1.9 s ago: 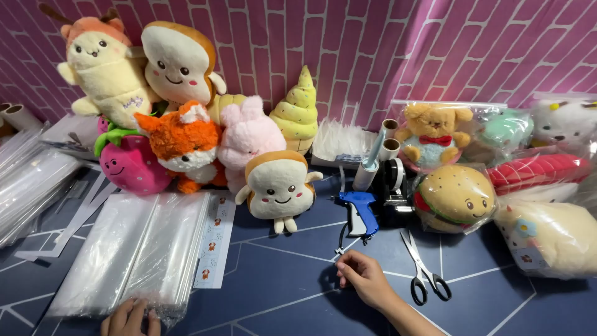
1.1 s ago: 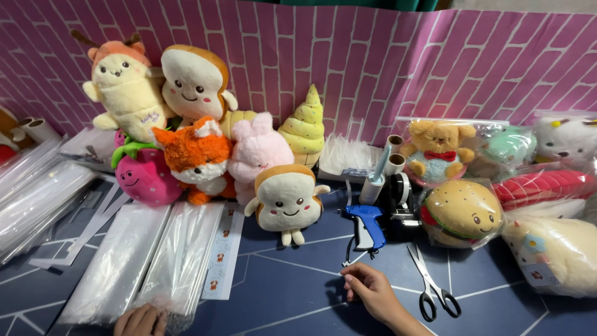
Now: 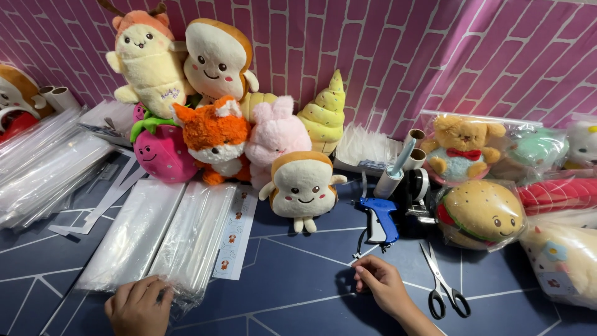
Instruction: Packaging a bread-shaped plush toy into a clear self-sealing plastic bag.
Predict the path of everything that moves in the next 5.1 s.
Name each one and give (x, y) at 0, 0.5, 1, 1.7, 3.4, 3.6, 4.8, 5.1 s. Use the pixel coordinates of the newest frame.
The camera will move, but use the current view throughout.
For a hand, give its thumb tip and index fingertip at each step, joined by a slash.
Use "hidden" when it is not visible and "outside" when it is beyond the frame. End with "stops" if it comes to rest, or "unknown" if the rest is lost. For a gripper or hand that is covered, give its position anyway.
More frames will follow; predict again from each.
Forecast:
pack of clear bags in crinkled wrapper: (196, 241) (196, 241) (190, 246) (191, 244) hidden (188, 252) (244, 243) (248, 245)

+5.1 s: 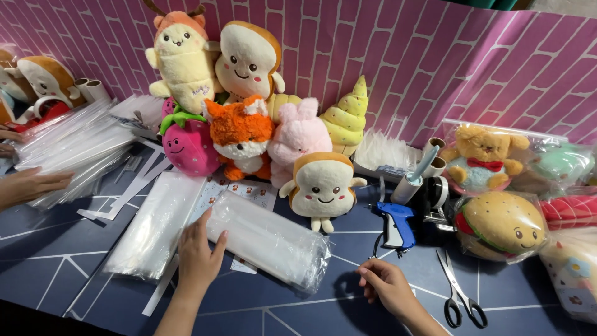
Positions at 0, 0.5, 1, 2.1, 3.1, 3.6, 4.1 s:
clear self-sealing plastic bag: hidden hidden (272, 242) (412, 288) (413, 283) (411, 278) (408, 279)
pack of clear bags in crinkled wrapper: (266, 240) (265, 240) (266, 238) (264, 238) (231, 242) (217, 239) (202, 236)
left hand: (228, 234)/(214, 211) (227, 236)/(219, 213) (224, 233)/(219, 212) (242, 241)/(234, 226) (211, 269)/(226, 272) (241, 285)/(233, 252) (215, 280)/(213, 250)
right hand: (360, 269)/(357, 275) (323, 263)/(323, 272) (324, 261)/(328, 273) (490, 307)/(488, 321) (479, 306)/(478, 320) (477, 306)/(474, 320) (477, 303)/(473, 316)

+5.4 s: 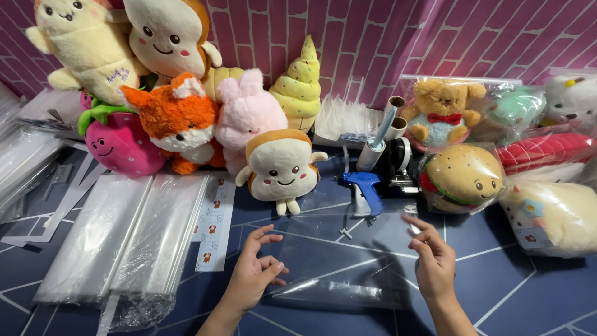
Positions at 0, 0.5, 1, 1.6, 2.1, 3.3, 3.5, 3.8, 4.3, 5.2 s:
clear self-sealing plastic bag: (343, 257) (339, 259) (320, 287) (306, 285) (293, 298) (296, 267) (298, 267) (303, 264) (290, 259) (294, 255)
left hand: (284, 264)/(274, 227) (288, 302)/(284, 261) (262, 255)/(253, 232) (282, 273)/(283, 269) (239, 239)/(248, 235) (283, 221)/(282, 217) (284, 223)/(282, 220) (287, 228)/(271, 233) (253, 216)/(240, 225) (254, 203)/(255, 205)
right hand: (413, 242)/(411, 253) (412, 230)/(410, 238) (349, 277)/(354, 267) (305, 223)/(311, 226) (381, 237)/(381, 236) (306, 220)/(308, 227) (305, 219)/(306, 226) (311, 222)/(313, 220) (325, 224)/(332, 235) (318, 196)/(320, 204)

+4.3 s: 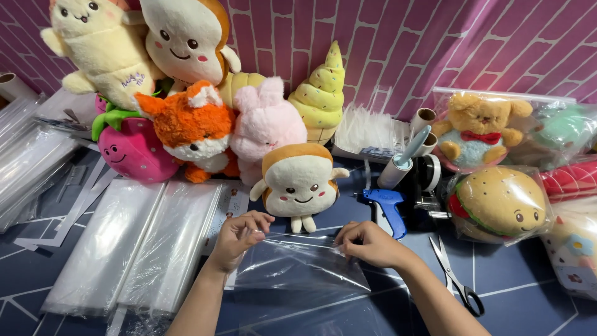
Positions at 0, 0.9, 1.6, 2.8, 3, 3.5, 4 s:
small bread-shaped plush toy: (299, 181) (311, 180) (320, 184) (330, 195) (330, 200) (325, 216) (319, 220)
clear self-sealing plastic bag: (303, 285) (308, 278) (322, 286) (330, 279) (328, 279) (328, 285) (325, 279)
left hand: (266, 235)/(252, 243) (268, 219)/(268, 221) (273, 222)/(273, 227) (287, 209)/(287, 210) (288, 210)/(289, 209) (280, 218)/(280, 224) (283, 231)/(274, 240)
right hand: (342, 247)/(350, 260) (335, 215)/(337, 224) (362, 220)/(362, 228) (380, 212)/(378, 218) (381, 213)/(380, 219) (383, 214)/(380, 226) (365, 216)/(368, 224)

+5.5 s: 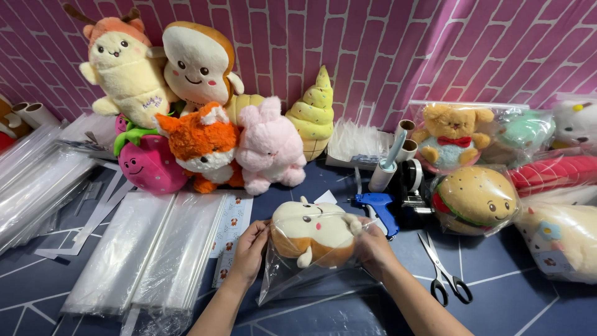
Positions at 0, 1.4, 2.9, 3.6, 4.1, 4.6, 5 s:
small bread-shaped plush toy: (313, 234) (307, 272) (303, 256) (302, 256) (301, 251) (309, 254) (314, 265)
clear self-sealing plastic bag: (317, 275) (309, 281) (303, 275) (302, 272) (303, 265) (309, 265) (311, 267)
left hand: (268, 228)/(272, 237) (261, 225)/(261, 218) (288, 251)/(268, 222) (282, 247)/(268, 217) (279, 243)/(261, 221) (290, 252)/(266, 220) (284, 243)/(263, 214)
right hand: (352, 220)/(344, 220) (352, 225)/(351, 213) (333, 266)/(329, 233) (344, 249)/(343, 251) (342, 258)/(344, 239) (339, 243)/(346, 215) (341, 232)/(340, 236)

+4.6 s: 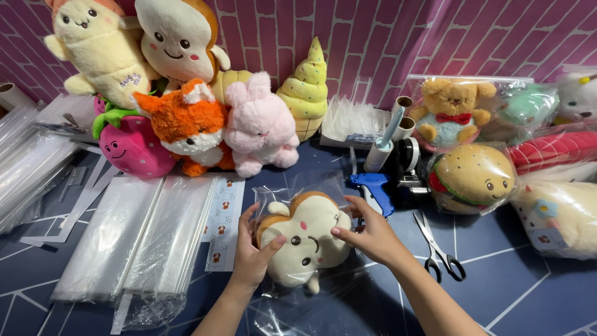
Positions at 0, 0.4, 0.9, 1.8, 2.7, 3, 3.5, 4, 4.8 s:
small bread-shaped plush toy: (303, 239) (308, 250) (305, 259) (320, 256) (315, 254) (312, 259) (313, 229) (306, 246) (303, 267)
clear self-sealing plastic bag: (303, 250) (305, 252) (307, 248) (316, 265) (308, 254) (305, 242) (318, 217) (313, 229) (326, 267)
left hand: (284, 237)/(258, 205) (277, 229)/(255, 199) (282, 244)/(283, 223) (271, 227)/(264, 207) (288, 211)/(286, 209) (292, 227)/(295, 222) (281, 219)/(281, 208) (275, 207)/(279, 209) (247, 205)/(247, 200)
right hand: (334, 227)/(342, 198) (336, 216)/(335, 220) (364, 217)/(350, 232) (359, 248)/(354, 233) (370, 254)/(359, 245) (357, 229)/(345, 226) (386, 185)/(361, 184) (393, 191)/(379, 178) (427, 249)/(409, 264)

